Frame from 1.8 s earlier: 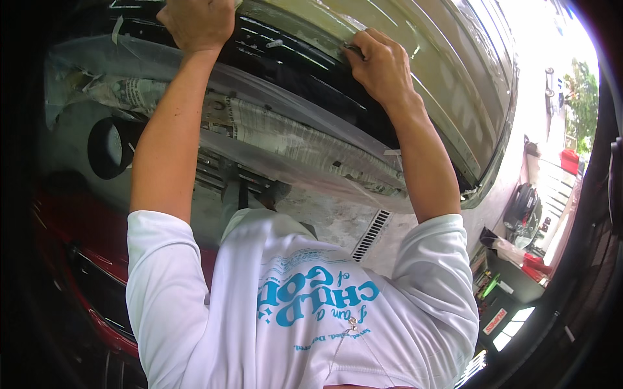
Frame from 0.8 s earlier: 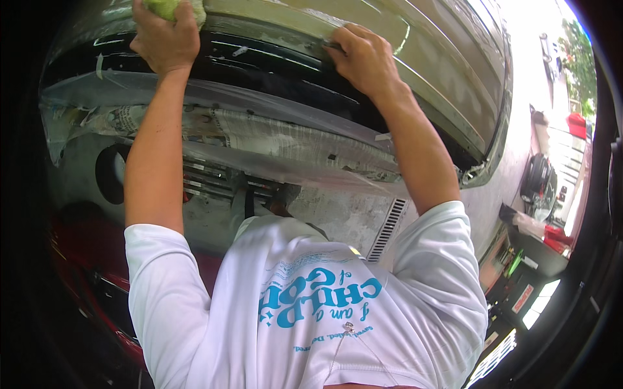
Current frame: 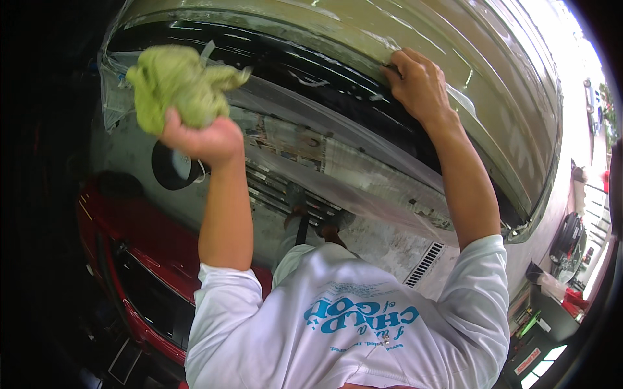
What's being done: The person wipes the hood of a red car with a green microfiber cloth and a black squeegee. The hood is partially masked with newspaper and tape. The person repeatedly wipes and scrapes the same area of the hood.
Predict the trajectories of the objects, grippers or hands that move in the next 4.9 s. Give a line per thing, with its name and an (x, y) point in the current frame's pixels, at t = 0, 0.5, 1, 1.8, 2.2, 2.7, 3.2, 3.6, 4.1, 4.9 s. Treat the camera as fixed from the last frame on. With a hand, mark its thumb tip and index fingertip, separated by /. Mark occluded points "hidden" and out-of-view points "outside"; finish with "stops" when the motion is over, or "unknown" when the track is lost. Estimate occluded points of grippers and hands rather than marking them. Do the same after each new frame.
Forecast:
green microfiber cloth: (178, 86) (152, 137) (181, 155) (164, 123) (208, 13) (223, 17) (226, 15) (222, 18) (229, 14) (233, 11)
black squeegee block: (392, 68) (381, 61) (374, 54) (328, 36) (369, 32) (369, 34) (330, 17) (316, 17) (294, 5) (292, 2)
left hand: (169, 111)/(155, 89) (140, 163)/(140, 135) (176, 180)/(173, 158) (136, 147)/(156, 100) (215, 14)/(198, 15) (239, 20)/(204, 23) (243, 19)/(203, 21) (240, 21)/(201, 25) (250, 20)/(203, 21) (254, 15)/(209, 17)
right hand: (387, 71)/(394, 65) (372, 61)/(382, 59) (364, 55)/(374, 52) (322, 40)/(334, 37) (354, 40)/(365, 34) (346, 38)/(358, 30) (321, 26)/(339, 21) (303, 22)/(325, 17) (286, 14)/(312, 9) (280, 12)/(303, 6)

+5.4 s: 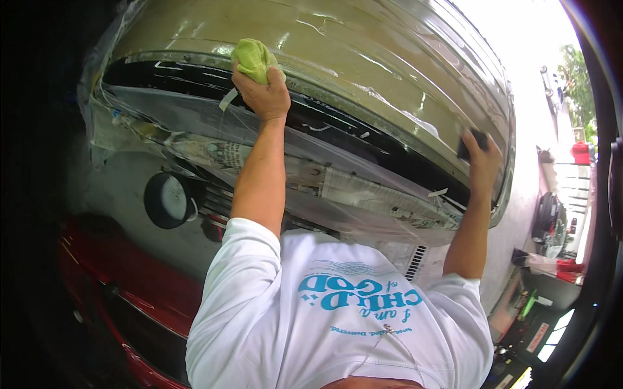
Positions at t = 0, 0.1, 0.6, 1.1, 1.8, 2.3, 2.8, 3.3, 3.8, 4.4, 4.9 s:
green microfiber cloth: (255, 60) (258, 56) (392, 96) (356, 69) (354, 82) (342, 78) (338, 75) (330, 71) stops
black squeegee block: (472, 144) (480, 182) (458, 252) (445, 276) (444, 255) (464, 234) (471, 181) (464, 176) (473, 183) (467, 178) (467, 178)
left hand: (273, 68)/(240, 59) (271, 61)/(244, 52) (398, 104)/(383, 82) (367, 88)/(352, 71) (359, 97)/(344, 80) (351, 89)/(331, 73) (346, 88)/(326, 71) (339, 84)/(316, 67) (333, 82)/(310, 65) stops
right hand: (463, 134)/(467, 134) (476, 173)/(477, 172) (465, 244)/(461, 244) (455, 270)/(448, 270) (448, 250)/(447, 249) (460, 229)/(464, 224) (467, 179)/(470, 175) (464, 177)/(467, 176) (469, 182)/(473, 182) (464, 179)/(470, 180) (465, 179)/(468, 176)

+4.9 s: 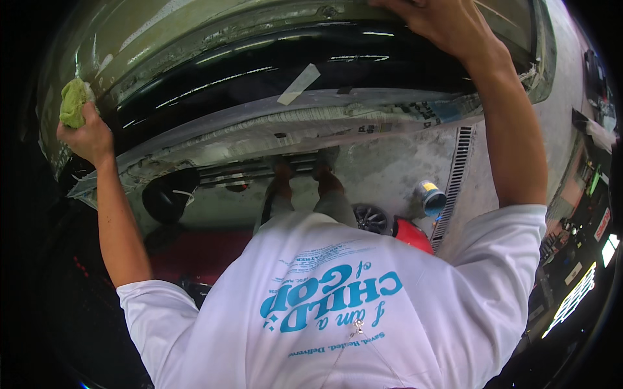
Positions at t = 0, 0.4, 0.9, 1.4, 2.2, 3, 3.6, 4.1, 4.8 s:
black squeegee block: outside outside outside (417, 5) hidden outside outside outside outside
left hand: (86, 102)/(69, 119) (86, 104)/(69, 121) (86, 102)/(69, 118) (85, 108)/(70, 123) (87, 99)/(69, 116) (84, 97)/(81, 99) (89, 98)/(75, 110) stops
right hand: (403, 2)/outside (415, 4)/(425, 1) (393, 2)/outside (406, 8)/(412, 3) (395, 4)/outside outside outside outside outside

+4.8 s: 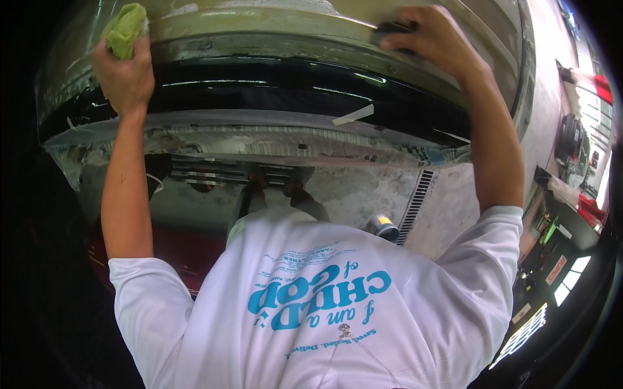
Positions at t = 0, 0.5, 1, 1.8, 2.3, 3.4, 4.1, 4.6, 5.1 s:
green microfiber cloth: (127, 30) (129, 31) (134, 23) outside (426, 30) outside stops
black squeegee block: (393, 33) (307, 19) (423, 231) (373, 278) (367, 264) (416, 137) (422, 53) (409, 46) (442, 63)
left hand: (142, 33)/(113, 38) (144, 36)/(116, 37) (149, 31)/(122, 30) (290, 16)/outside (420, 39)/(425, 14) (421, 153)/(402, 152) (420, 68)/(409, 42) (409, 57)/(406, 34) (438, 71)/(433, 53)
right hand: (385, 43)/(389, 31) (324, 30)/(341, 14) (425, 223)/(426, 219) (380, 275)/(381, 271) (372, 261)/(371, 260) (377, 167)/(404, 157) (350, 223)/(354, 221) (348, 219)/(352, 216) (340, 223)/(343, 220)

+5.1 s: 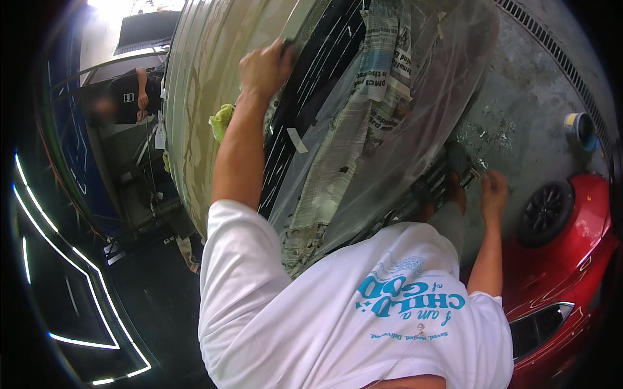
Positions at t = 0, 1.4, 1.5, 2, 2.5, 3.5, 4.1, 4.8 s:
black squeegee block: (287, 48) (294, 34) (284, 56) (291, 51) (297, 27) (307, 8) outside (299, 27)
left hand: (292, 53)/(280, 56) (300, 37)/(288, 43) (293, 50)/(282, 55) (294, 48)/(281, 54) (302, 30)/(290, 35) (314, 10)/(304, 15) (321, 1)/(309, 4) (307, 23)/(297, 30)
right hand: (486, 178)/(488, 173) (497, 188)/(499, 186) (498, 191)/(500, 188) (492, 194)/(493, 192) (493, 193)/(495, 190) (502, 189)/(503, 188) (502, 182)/(504, 178) (501, 186)/(502, 184)

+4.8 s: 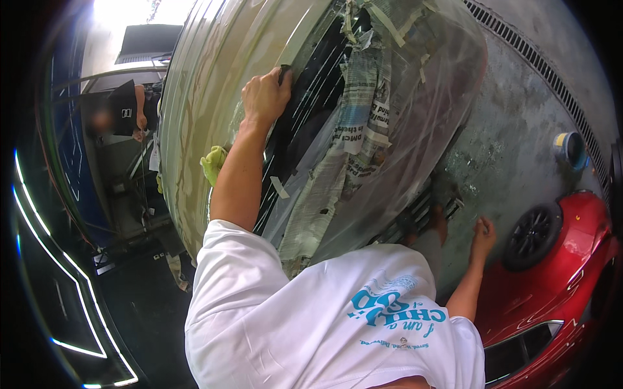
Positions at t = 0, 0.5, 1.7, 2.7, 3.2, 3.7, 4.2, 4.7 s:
black squeegee block: (284, 74) (278, 82) (284, 71) (300, 32) (303, 31) (310, 25) (320, 7) (319, 6)
left hand: (291, 71)/(282, 76) (287, 79)/(277, 83) (292, 69)/(283, 71) (307, 37)/(296, 39) (313, 32)/(300, 36) (320, 23)/(309, 26) (326, 10)/(312, 15) (327, 8)/(313, 15)

